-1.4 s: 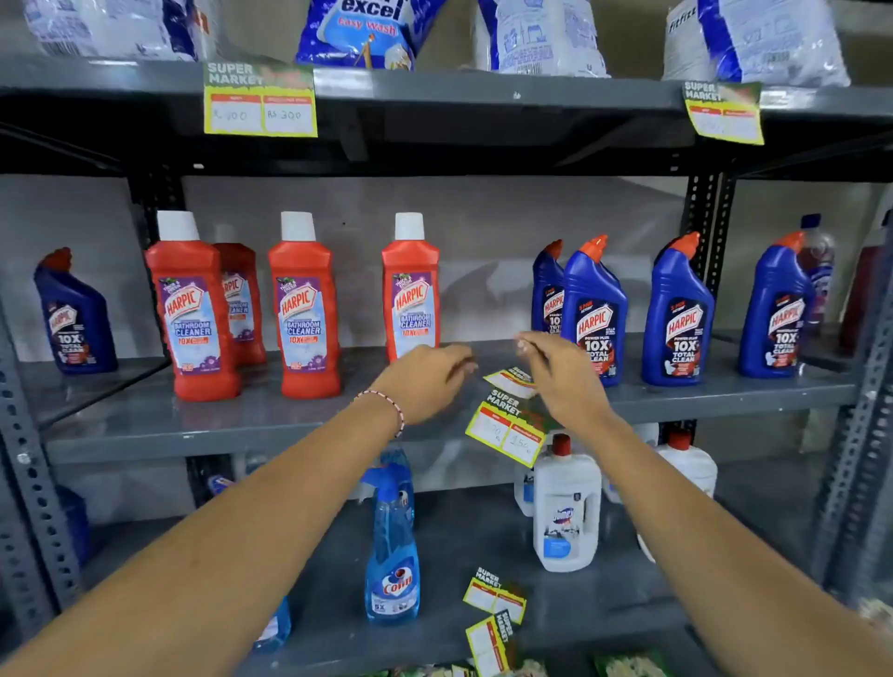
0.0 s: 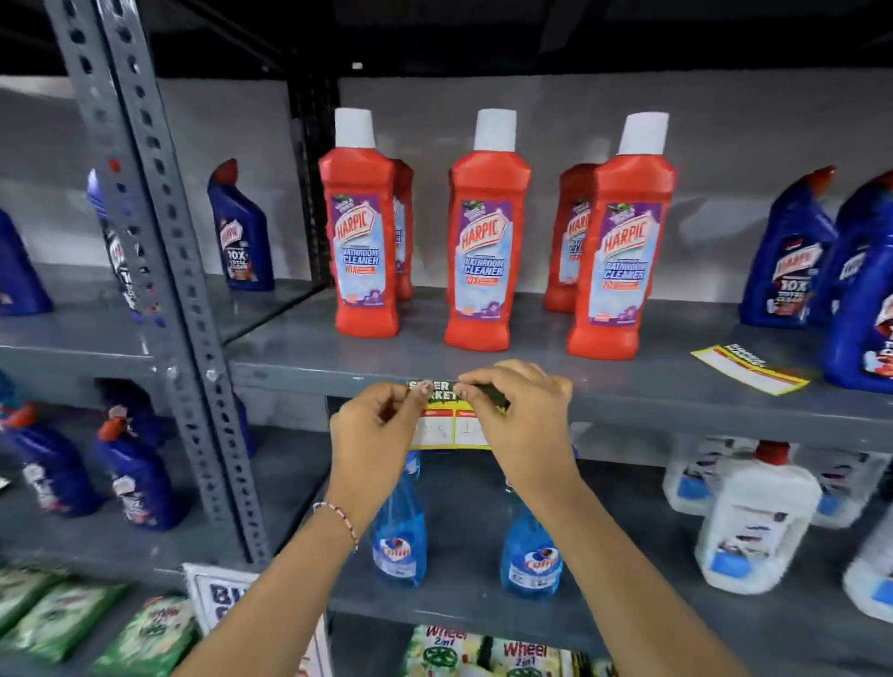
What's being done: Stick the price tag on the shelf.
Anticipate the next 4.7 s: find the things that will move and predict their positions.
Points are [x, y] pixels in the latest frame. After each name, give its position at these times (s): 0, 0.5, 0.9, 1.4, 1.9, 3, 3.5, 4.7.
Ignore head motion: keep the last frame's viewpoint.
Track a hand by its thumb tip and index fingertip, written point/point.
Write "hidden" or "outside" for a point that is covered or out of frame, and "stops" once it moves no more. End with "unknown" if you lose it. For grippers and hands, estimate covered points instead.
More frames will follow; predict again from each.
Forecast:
yellow and green price tag: [749, 368] [749, 368] [731, 360] [734, 343] outside outside outside outside
yellow and green price tag: [639, 654] [639, 654] [639, 654] [639, 654] [639, 654] [639, 654] [639, 654] outside
left hand: [423, 385]/[422, 414] [412, 382]/[389, 396] [601, 358]/[612, 333] [673, 337]/[656, 321] outside outside [889, 515]/[891, 516] outside
right hand: [464, 388]/[462, 384] [488, 383]/[492, 358] [730, 363]/[755, 353] [764, 364]/[764, 327] outside outside outside outside

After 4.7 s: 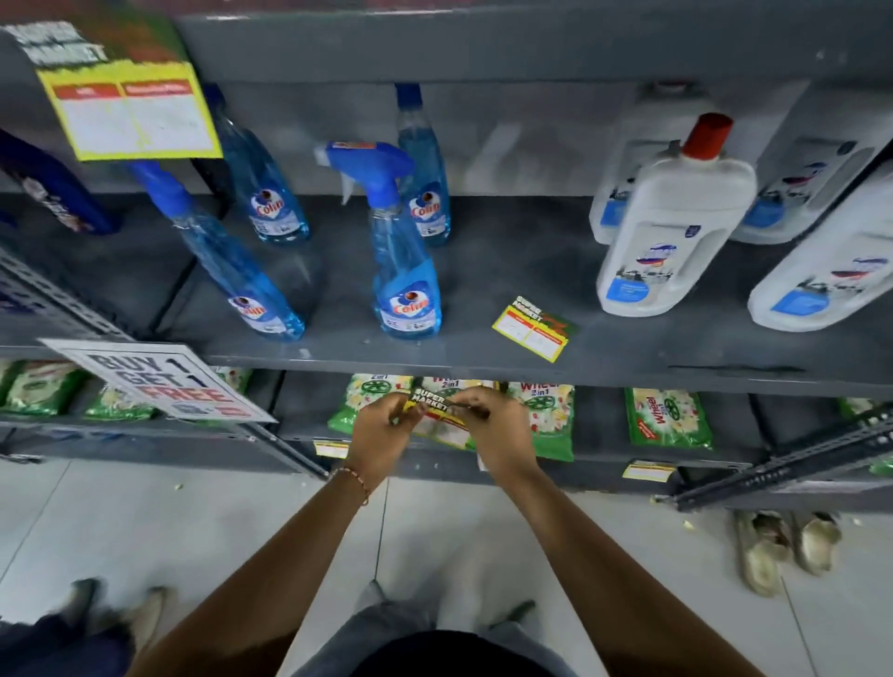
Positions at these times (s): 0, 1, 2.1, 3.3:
yellow and green price tag: [437, 409] [341, 386] [334, 378] [334, 378]
yellow and green price tag: [532, 329] [532, 329] [521, 331] [710, 396]
left hand: [428, 407]/[417, 421] [304, 371]/[303, 390] [496, 321]/[490, 299] [706, 378]/[696, 371]
right hand: [455, 412]/[449, 402] [343, 364]/[369, 372] [528, 327]/[531, 312] [745, 386]/[760, 384]

